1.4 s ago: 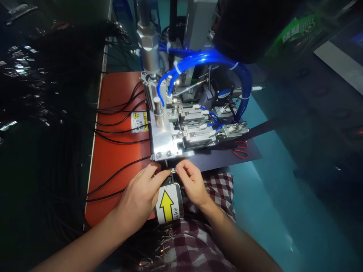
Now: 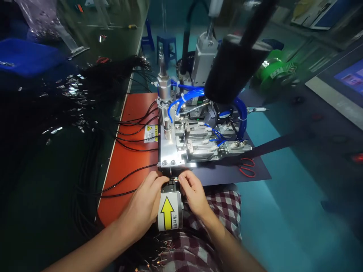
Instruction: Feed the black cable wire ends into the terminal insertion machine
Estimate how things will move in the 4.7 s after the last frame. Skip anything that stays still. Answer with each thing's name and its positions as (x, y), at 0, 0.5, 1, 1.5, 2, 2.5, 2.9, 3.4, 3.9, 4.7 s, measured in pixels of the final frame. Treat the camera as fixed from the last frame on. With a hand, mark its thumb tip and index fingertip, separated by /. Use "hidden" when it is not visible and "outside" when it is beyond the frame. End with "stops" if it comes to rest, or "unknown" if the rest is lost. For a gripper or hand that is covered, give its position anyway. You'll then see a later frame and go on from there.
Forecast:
black cable with stripped wire ends: (172, 180) (150, 181) (142, 167) stops
black cable with stripped wire ends: hidden hidden hidden (115, 247) (171, 196) (180, 196) (181, 202) (181, 206) (181, 199) (178, 191)
left hand: (158, 189)/(168, 180) (141, 207)/(141, 184) (133, 194)/(141, 177) (109, 241)/(127, 241) (160, 207)/(166, 208) (181, 194)/(180, 201) (181, 197)/(180, 203) (180, 205)/(183, 210) (183, 200)/(182, 205) (180, 192)/(180, 200)
right hand: (180, 175)/(180, 183) (185, 174)/(182, 182) (198, 181)/(195, 189) (207, 187)/(203, 196) (200, 199)/(187, 203) (186, 194)/(186, 204) (185, 202)/(186, 212) (187, 193)/(179, 190) (183, 188)/(185, 193) (184, 189)/(184, 193)

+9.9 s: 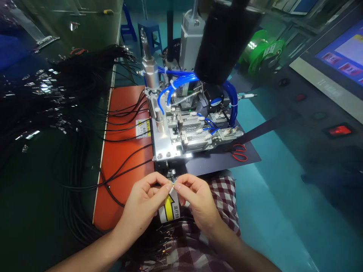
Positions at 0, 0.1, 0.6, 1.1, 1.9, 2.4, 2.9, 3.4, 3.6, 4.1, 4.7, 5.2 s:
black cable with stripped wire ends: (173, 184) (173, 184) (173, 184) (173, 185) (173, 184) (171, 178) (173, 170) stops
left hand: (173, 183)/(170, 191) (172, 183)/(169, 191) (172, 182)/(170, 190) (172, 182)/(170, 192) (173, 183)/(171, 193) (167, 181)/(171, 182) (159, 180)/(172, 171) (158, 179)/(170, 171) stops
right hand: (174, 184)/(176, 187) (174, 184)/(176, 188) (175, 183)/(177, 188) (175, 181)/(175, 186) (175, 181)/(177, 186) (176, 174)/(179, 180) (177, 167)/(181, 173) (177, 167)/(179, 172) (177, 168)/(179, 172) (178, 168)/(179, 174) (177, 167)/(179, 173) (179, 166)/(178, 172)

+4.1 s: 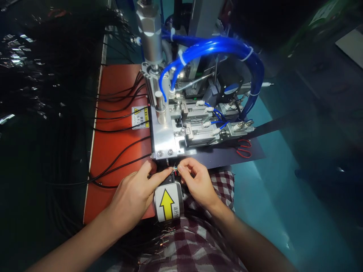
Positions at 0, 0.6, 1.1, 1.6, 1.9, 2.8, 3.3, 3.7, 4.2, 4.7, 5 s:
left hand: (156, 179)/(171, 169) (158, 179)/(170, 169) (159, 179)/(169, 171) (158, 179)/(168, 171) (158, 179)/(168, 171) (155, 179)/(168, 171) (158, 179)/(169, 171) (156, 178)/(169, 171) (151, 188)/(168, 170) (160, 182)/(170, 171) (160, 182)/(171, 171)

